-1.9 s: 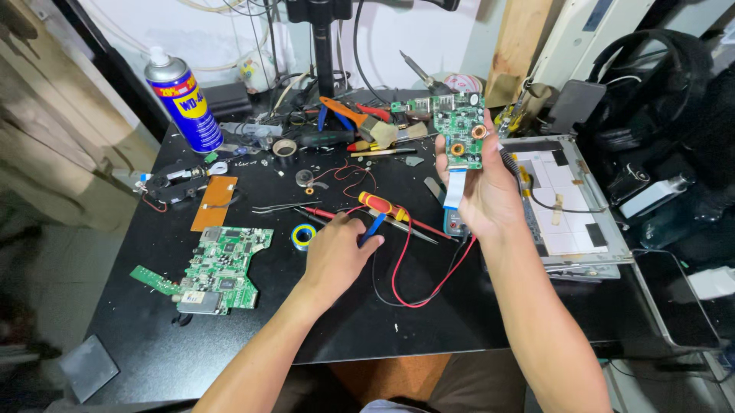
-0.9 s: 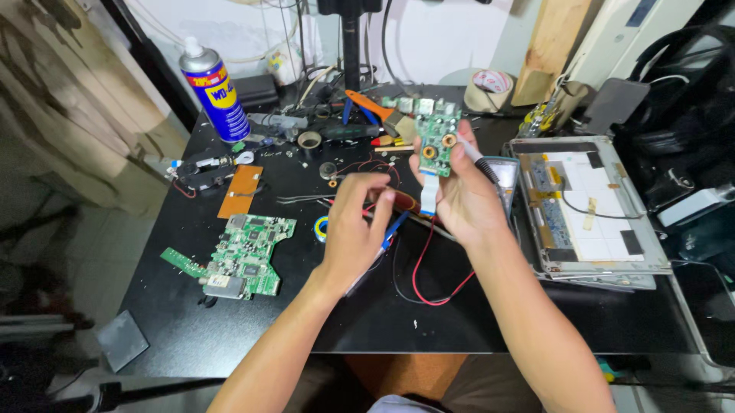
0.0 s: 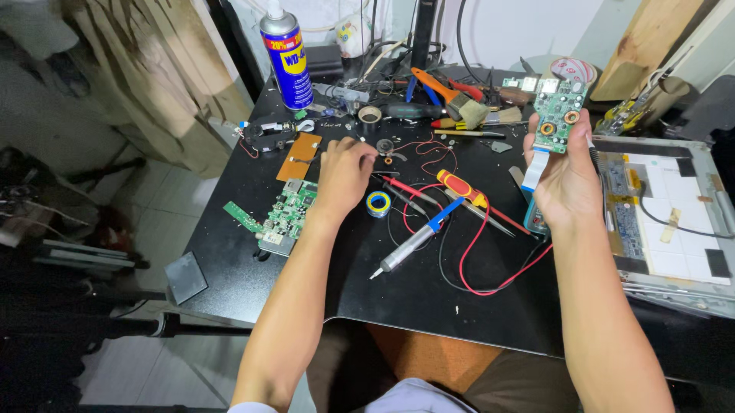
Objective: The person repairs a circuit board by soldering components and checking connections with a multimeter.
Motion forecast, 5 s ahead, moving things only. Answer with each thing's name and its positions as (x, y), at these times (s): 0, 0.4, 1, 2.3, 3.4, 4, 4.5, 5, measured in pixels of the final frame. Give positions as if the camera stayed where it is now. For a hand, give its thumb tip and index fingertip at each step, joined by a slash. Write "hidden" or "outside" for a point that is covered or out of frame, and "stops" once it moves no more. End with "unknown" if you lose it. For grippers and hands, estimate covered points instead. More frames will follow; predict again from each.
small green circuit board with ribbon cable: (558, 111) (539, 118) (532, 121) (465, 139) (465, 118) (449, 84) (370, 2) (355, 13)
soldering iron with white and black handle: (590, 147) (575, 143) (566, 134) (527, 136) (537, 136) (529, 99) outside (445, 7)
small copper coil component: (388, 161) (409, 158) (446, 153) hidden hidden hidden hidden hidden
left hand: (370, 158)/(374, 153) (395, 162)/(382, 156) (442, 155)/(440, 139) (471, 150)/(476, 161) (464, 151)/(467, 133) (441, 117)/(395, 58) (366, 49)/outside (349, 51)/outside
right hand: (586, 124)/(576, 105) (568, 130)/(561, 115) (555, 132)/(562, 117) (473, 160)/(513, 146) (496, 158)/(536, 143) (486, 123)/(531, 107) (420, 32)/(470, 14) (402, 44)/(448, 14)

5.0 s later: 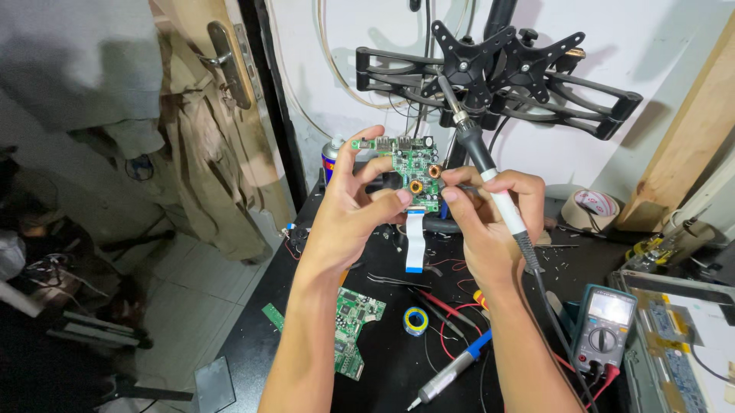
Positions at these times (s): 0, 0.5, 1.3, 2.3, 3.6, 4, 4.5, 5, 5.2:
small green circuit board with ribbon cable: (415, 170) (429, 167) (429, 169) (435, 169) (441, 168) (418, 168) (424, 162) (449, 158) (475, 155)
soldering iron with white and black handle: (489, 174) (505, 177) (496, 184) (494, 190) (510, 167) (501, 169) (503, 172) (511, 174) (511, 176)
left hand: (408, 199)/(381, 127) (424, 199)/(399, 133) (424, 198)/(402, 131) (436, 201)/(419, 136) (449, 197)/(398, 133) (426, 190)/(393, 135) (434, 188)/(397, 141) (441, 182)/(437, 169) (455, 199)/(451, 169)
right hand: (450, 194)/(492, 180) (463, 194)/(506, 187) (461, 196)/(499, 190) (458, 192)/(493, 198) (460, 195)/(511, 171) (452, 198)/(501, 176) (454, 198)/(504, 179) (455, 195)/(505, 185) (460, 194)/(503, 190)

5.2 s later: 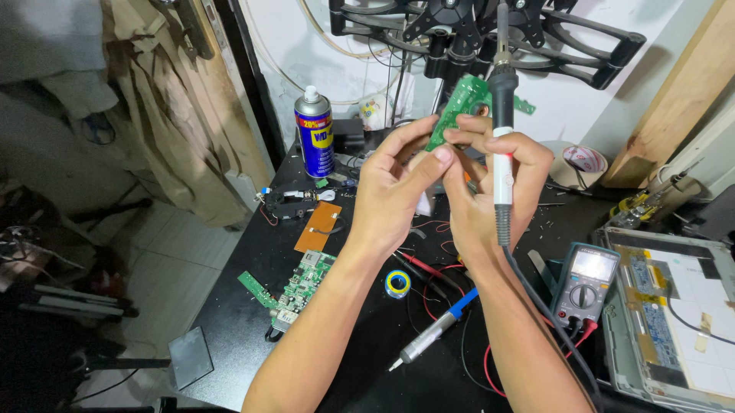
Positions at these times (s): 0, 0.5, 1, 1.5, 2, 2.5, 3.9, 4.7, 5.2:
small green circuit board with ribbon cable: (463, 108) (455, 119) (461, 141) (453, 146) (453, 150) (455, 148) (474, 290) stops
soldering iron with white and black handle: (503, 131) (553, 131) (518, 122) (513, 124) (508, 126) (515, 129) (526, 259) (548, 269) (547, 272)
blue and yellow solder spool: (397, 282) (397, 282) (397, 282) (397, 282) (397, 282) (397, 282) (401, 289) (408, 259) (421, 263)
left hand: (441, 160)/(437, 126) (425, 149)/(428, 128) (429, 150)/(447, 154) (414, 142)/(432, 148) (419, 145)/(436, 153) (413, 144)/(432, 146) (394, 304)/(402, 264) (410, 264)/(411, 248) (426, 263)/(428, 255)
right hand: (446, 154)/(494, 147) (523, 152)/(549, 126) (481, 144)/(512, 119) (473, 144)/(503, 116) (468, 145)/(498, 116) (471, 149)/(501, 119) (515, 268)/(518, 249) (550, 262)/(555, 260) (547, 266)/(552, 261)

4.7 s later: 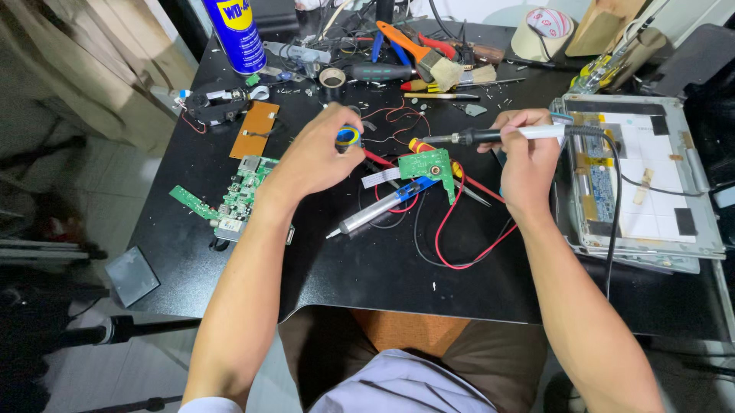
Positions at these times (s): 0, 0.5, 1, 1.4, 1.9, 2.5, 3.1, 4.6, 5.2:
blue and yellow solder spool: (347, 138) (363, 142) (374, 150) (375, 153) (377, 154) stops
left hand: (357, 150)/(356, 131) (376, 147)/(376, 137) (387, 154)/(389, 146) (388, 158)/(387, 149) (389, 159)/(388, 151) (391, 161)/(390, 152) (390, 156)/(389, 146) (397, 160)/(395, 143) (393, 157)/(391, 139)
right hand: (508, 128)/(512, 124) (504, 134)/(510, 127) (498, 138)/(506, 131) stops

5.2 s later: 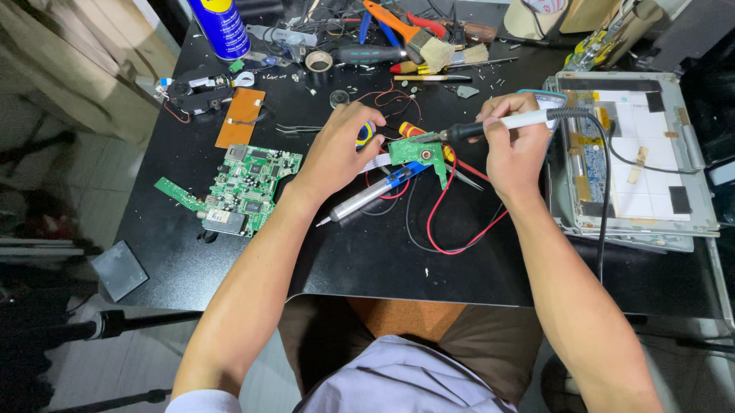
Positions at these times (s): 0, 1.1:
soldering iron with white and black handle: (491, 125) (496, 100)
blue and yellow solder spool: (365, 134) (351, 129)
left hand: (381, 142)/(379, 123) (368, 129)/(368, 125)
right hand: (488, 119)/(497, 115) (490, 106)/(490, 86)

